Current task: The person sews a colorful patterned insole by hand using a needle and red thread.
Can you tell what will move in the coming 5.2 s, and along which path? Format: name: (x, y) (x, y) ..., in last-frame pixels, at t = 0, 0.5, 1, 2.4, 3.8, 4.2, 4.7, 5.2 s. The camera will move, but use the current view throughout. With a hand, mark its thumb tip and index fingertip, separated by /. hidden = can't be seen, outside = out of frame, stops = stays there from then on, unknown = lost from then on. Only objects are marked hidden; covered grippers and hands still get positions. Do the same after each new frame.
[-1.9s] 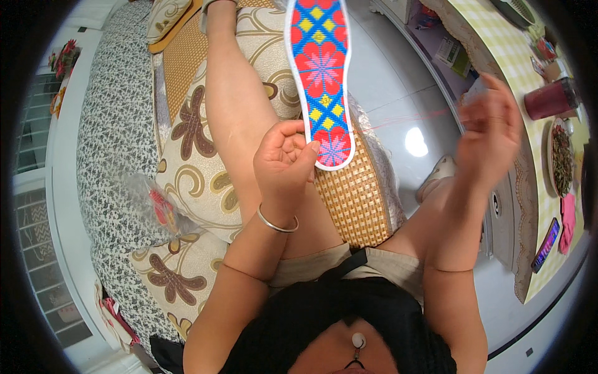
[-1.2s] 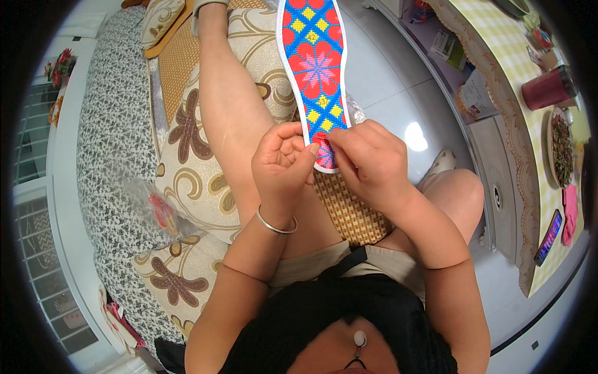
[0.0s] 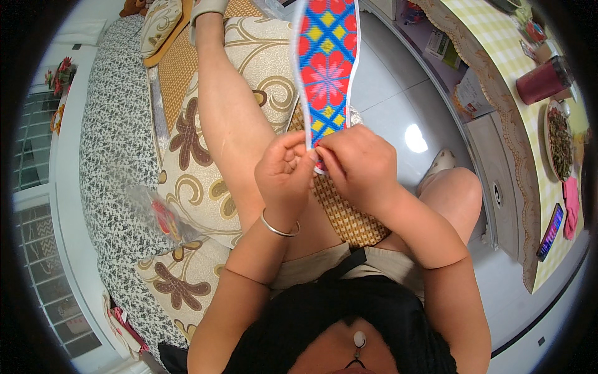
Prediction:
colorful patterned insole: (326, 80) (335, 91) (217, 95) (267, 90) (327, 79) (331, 78) (330, 77) (313, 78)
needle with red thread: (316, 147) (354, 168) (430, 85) (304, 145) hidden hidden (317, 140) (386, 116)
left hand: (312, 151)/(305, 133) (313, 153)/(309, 132) (273, 143)/(281, 118) (283, 145)/(301, 128) (304, 154)/(305, 136) (306, 149)/(307, 132) (313, 151)/(308, 129) (306, 150)/(298, 131)
right hand: (331, 146)/(337, 144) (329, 131)/(319, 126) (457, 74)/(459, 73) (319, 142)/(313, 138) (325, 141)/(316, 129) (328, 135)/(321, 124) (337, 134)/(337, 129) (414, 102)/(414, 88)

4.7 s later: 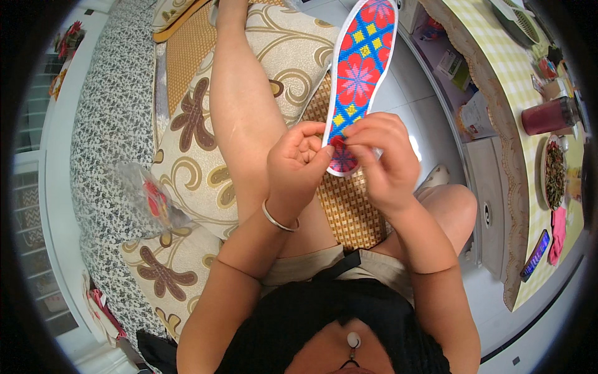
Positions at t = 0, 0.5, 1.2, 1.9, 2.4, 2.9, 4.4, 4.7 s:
colorful patterned insole: (358, 79) (341, 77) (345, 78) (360, 82) (358, 94) (351, 86) (280, 78) (288, 77)
needle with red thread: (342, 139) (408, 127) (336, 141) (345, 148) (370, 168) (359, 168) (324, 141) (326, 141)
left hand: (330, 150)/(327, 127) (324, 148)/(318, 128) (326, 151)/(319, 129) (332, 153)/(329, 133) (328, 149)/(326, 128) (321, 148)/(324, 128) (297, 129)/(322, 123) (297, 127)/(327, 119)
right hand: (362, 137)/(364, 132) (437, 118)/(439, 105) (348, 152)/(351, 149) (349, 155)/(356, 156) (358, 137)/(350, 133) (404, 105)/(398, 104) (339, 146)/(338, 138) (341, 146)/(339, 138)

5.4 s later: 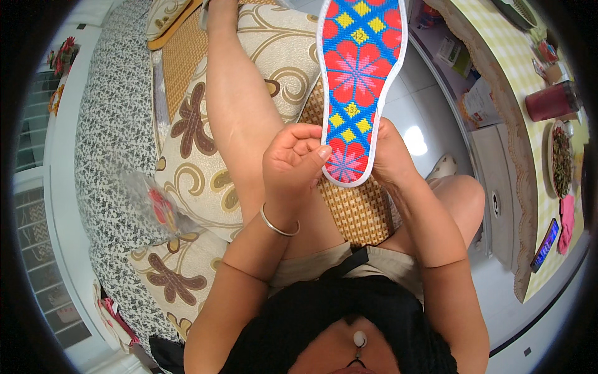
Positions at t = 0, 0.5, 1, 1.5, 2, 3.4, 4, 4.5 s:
colorful patterned insole: (356, 73) (356, 75) (343, 71) (329, 68) (329, 70) (339, 63) (327, 64) (330, 74)
needle with red thread: hidden hidden (327, 137) (476, 99) (333, 134) (360, 143) (363, 133) hidden
left hand: (326, 147)/(322, 130) (325, 146)/(323, 131) (328, 146)/(324, 127) (318, 140)/(313, 124) (323, 143)/(317, 127) (325, 129)/(321, 116) stops
right hand: (342, 135)/(334, 125) (339, 129)/(331, 119) (343, 137)/(343, 130) (528, 103)/(524, 94) (347, 143)/(346, 137) (401, 115)/(409, 99) (451, 223)/(450, 220) unknown

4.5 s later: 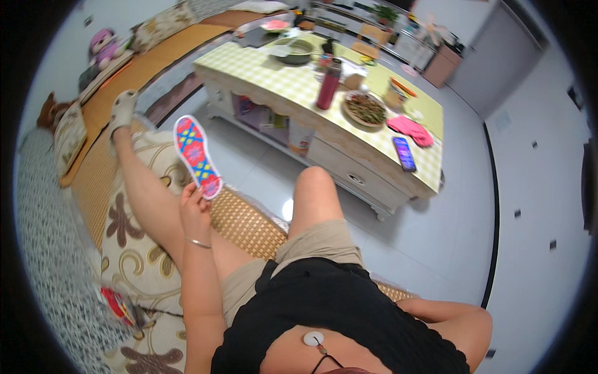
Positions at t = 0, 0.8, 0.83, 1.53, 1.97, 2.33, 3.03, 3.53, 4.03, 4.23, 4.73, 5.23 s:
colorful patterned insole: (194, 154) (193, 151) (198, 150) (196, 152) (160, 176) (159, 178) (165, 176) (211, 166) (215, 187) (200, 188) (253, 189) (241, 193)
needle with red thread: hidden hidden hidden (226, 189) (189, 220) (189, 222) (196, 220) (260, 211) (265, 228) (263, 253) (274, 232) (283, 216)
left hand: (202, 187)/(199, 182) (200, 189)/(196, 182) (202, 188)/(197, 181) (205, 193)/(202, 186) (177, 195)/(196, 181) (168, 219)/(197, 182) (185, 204)/(203, 178) (228, 216)/(221, 209) (231, 238)/(222, 231) (224, 235)/(216, 229) (253, 241)/(247, 232) (246, 242)/(242, 236)

